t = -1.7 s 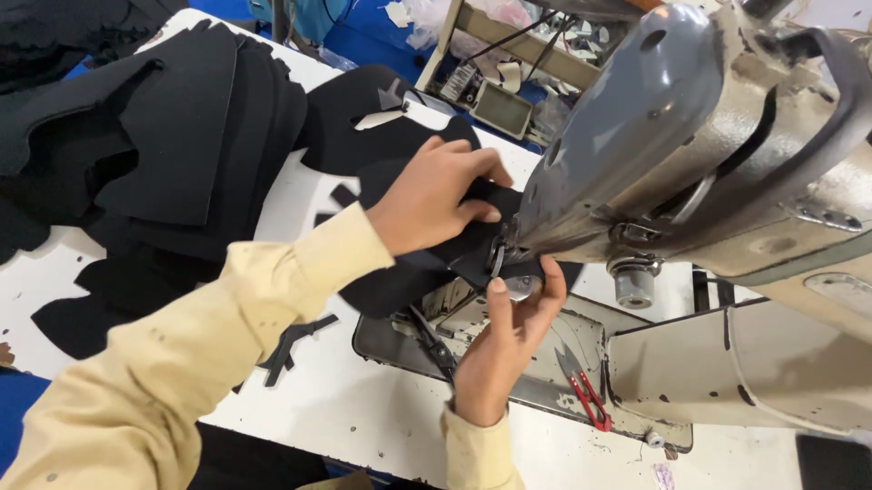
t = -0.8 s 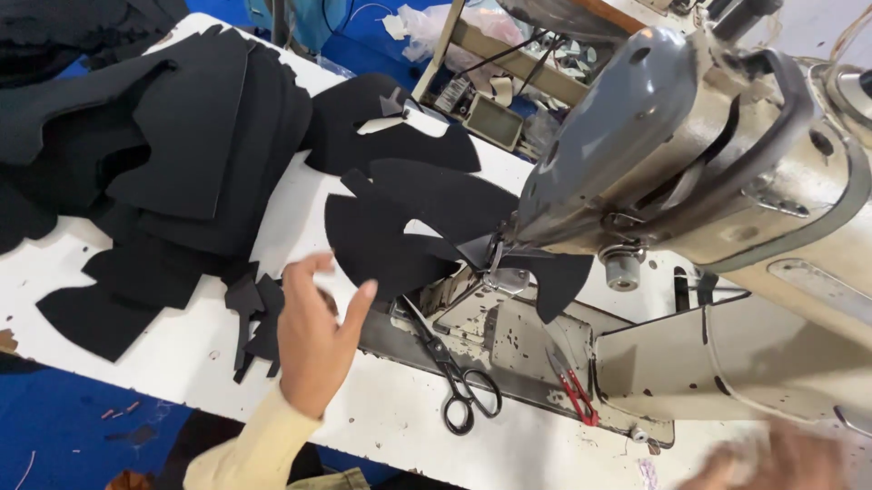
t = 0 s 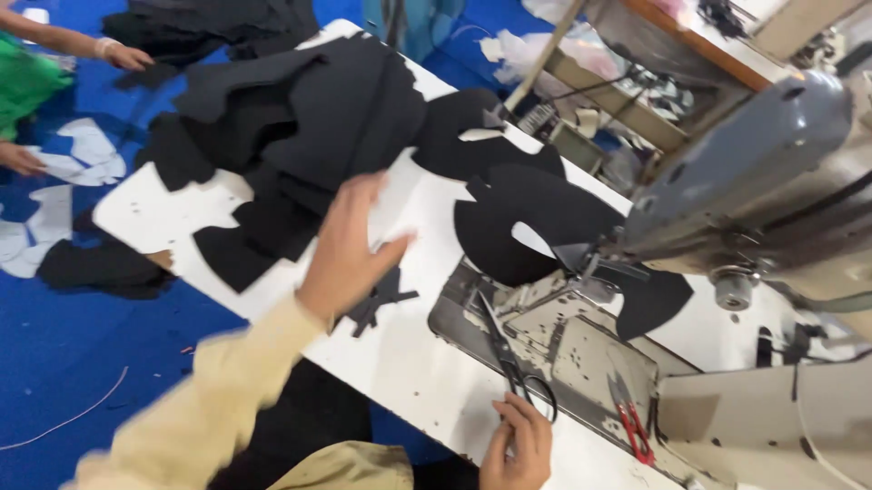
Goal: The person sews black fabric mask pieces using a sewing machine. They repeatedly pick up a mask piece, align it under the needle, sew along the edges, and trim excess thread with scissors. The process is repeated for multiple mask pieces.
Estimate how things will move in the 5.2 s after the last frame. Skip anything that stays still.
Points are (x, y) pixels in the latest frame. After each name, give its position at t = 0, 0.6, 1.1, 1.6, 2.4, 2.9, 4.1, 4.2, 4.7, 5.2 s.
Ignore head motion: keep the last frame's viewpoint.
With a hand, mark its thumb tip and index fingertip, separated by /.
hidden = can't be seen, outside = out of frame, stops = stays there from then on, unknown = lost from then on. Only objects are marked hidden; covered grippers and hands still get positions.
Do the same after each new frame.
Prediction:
black fabric mask piece: (307, 109) (316, 66) (550, 462) (529, 428) (544, 434) (541, 432) (483, 443) (485, 444) (489, 446) (489, 452)
small gray pointed trim piece: hidden hidden hidden (346, 270) (499, 441) (499, 435) (489, 447) (493, 450) (493, 456) (492, 461)
left hand: (410, 230)/(381, 173) (323, 90)/(296, 66) (473, 482)/(493, 450) (342, 280)/(331, 259) (484, 438)/(471, 423) (486, 430)/(469, 424) (479, 442)/(472, 434) (483, 443)/(476, 434) (474, 460)/(473, 439) (475, 461)/(469, 448)
right hand: (509, 420)/(498, 405) (506, 421)/(496, 407) outside/(531, 443) outside/(557, 428) (505, 486)/(553, 433) (506, 488)/(543, 434) (511, 448)/(509, 436) (512, 449)/(516, 438) (517, 452)/(520, 442) (515, 456)/(518, 445)

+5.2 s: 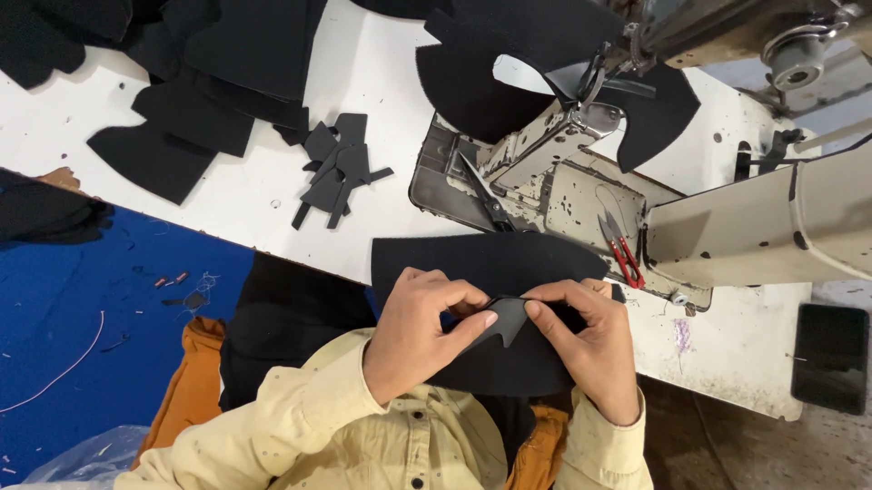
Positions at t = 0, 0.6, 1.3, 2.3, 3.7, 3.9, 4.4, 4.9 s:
black fabric mask piece: (497, 310) (500, 306) (502, 301) (611, 179) (622, 123) (617, 125) (611, 110) (606, 91)
small gray pointed trim piece: (507, 317) (506, 313) (498, 326) (561, 161) (571, 109) (569, 116) (564, 108) (567, 90)
left hand: (490, 321)/(482, 311) (481, 323)/(482, 309) (504, 320)/(493, 310) (570, 141)/(553, 142) (579, 91)/(571, 98) (577, 99)/(566, 99) (574, 84)/(571, 83) (583, 62)/(579, 58)
right hand: (528, 308)/(529, 298) (529, 304)/(530, 294) (515, 315)/(521, 304) (621, 209)/(629, 184) (823, 260)/outside (616, 188)/(641, 130) (584, 163)/(599, 112) (604, 143)/(611, 90)

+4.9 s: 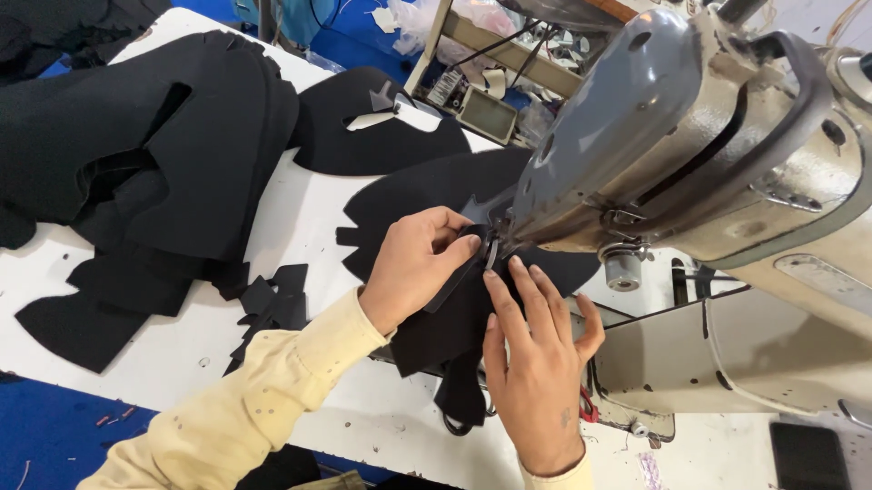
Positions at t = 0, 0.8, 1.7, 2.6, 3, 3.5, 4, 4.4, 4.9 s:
black fabric mask piece with sewn trim: (439, 188) (439, 188) (391, 221) (277, 201) (216, 137) (281, 130) stops
black fabric mask piece: (470, 293) (471, 288) (454, 298) (454, 298) (454, 298) (464, 250) (440, 235) (463, 210) (509, 255)
small gray pointed trim piece: (470, 259) (467, 251) (468, 272) (468, 272) (468, 272) (476, 288) (477, 286) (475, 275) (481, 251)
black-handled scissors: (455, 415) (455, 415) (431, 384) (405, 397) (430, 385) (446, 385) stops
left hand: (476, 240)/(475, 234) (473, 237)/(476, 234) (332, 295)/(272, 238) (219, 258)/(183, 268) (331, 210)/(313, 197) (470, 283)/(465, 287) (472, 291)/(475, 284) (469, 265)/(455, 268) (485, 241)/(494, 247)
right hand: (497, 317)/(494, 274) (751, 410)/(828, 409) (458, 420)/(471, 376) (408, 416)/(422, 387) (454, 419)/(463, 381) (549, 395)/(571, 378) (535, 306)/(514, 276) (506, 332)/(513, 277) (442, 347)/(486, 284)

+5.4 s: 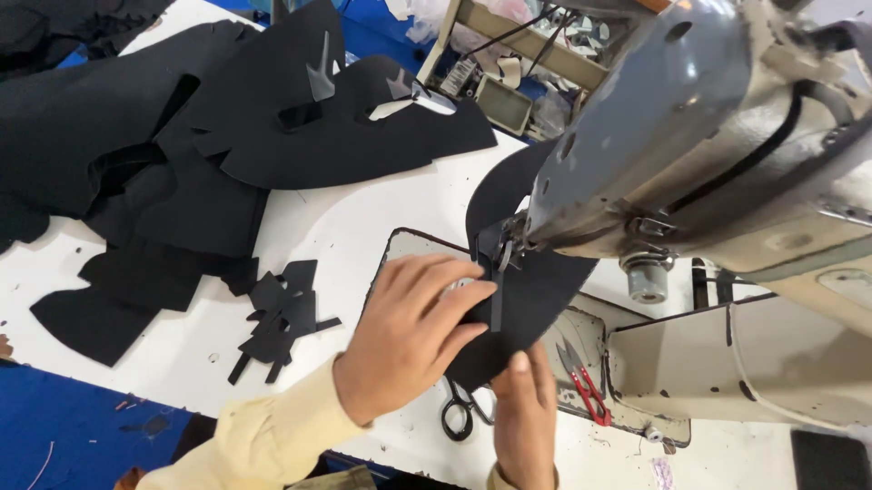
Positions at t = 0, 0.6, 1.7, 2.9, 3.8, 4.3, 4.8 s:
black fabric mask piece: (518, 269) (526, 272) (514, 272) (445, 231) (449, 229) (439, 306) (443, 296)
small gray pointed trim piece: (492, 265) (491, 263) (490, 249) (435, 224) (447, 233) (473, 342) (478, 329)
left hand: (477, 323)/(482, 281) (477, 349)/(486, 324) (490, 284)/(477, 247) (465, 310)/(456, 271) (486, 203)/(467, 186) (438, 323)/(415, 272) (443, 298)/(422, 254)
right hand: (524, 353)/(513, 322) (505, 335)/(489, 317) (497, 314)/(480, 307) (808, 433)/outside (748, 435)/outside (553, 289)/(554, 263) (554, 281)/(555, 271)

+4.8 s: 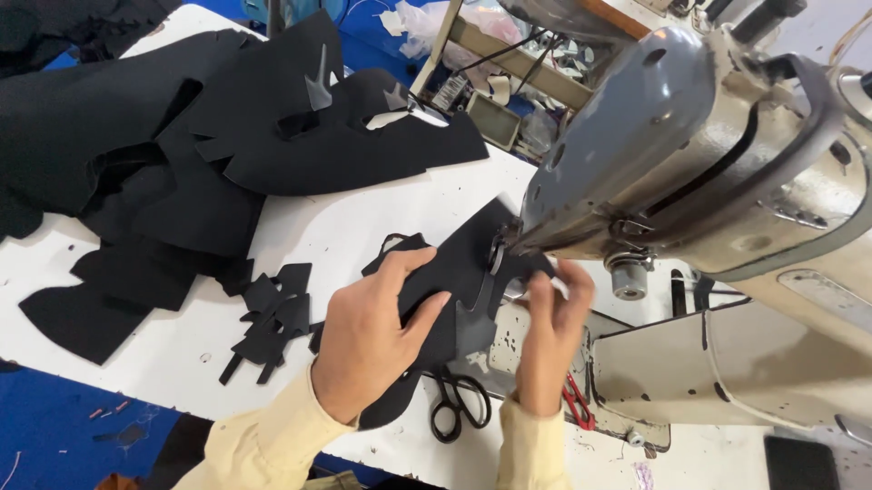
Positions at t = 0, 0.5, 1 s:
black fabric mask piece: (443, 293) (443, 292) (443, 272)
small gray pointed trim piece: (474, 327) (472, 320) (480, 286)
left hand: (443, 294)/(424, 251) (440, 302)/(415, 255) (447, 260)/(429, 222)
right hand: (546, 281)/(547, 272) (497, 318)/(488, 334) (504, 292)/(510, 313)

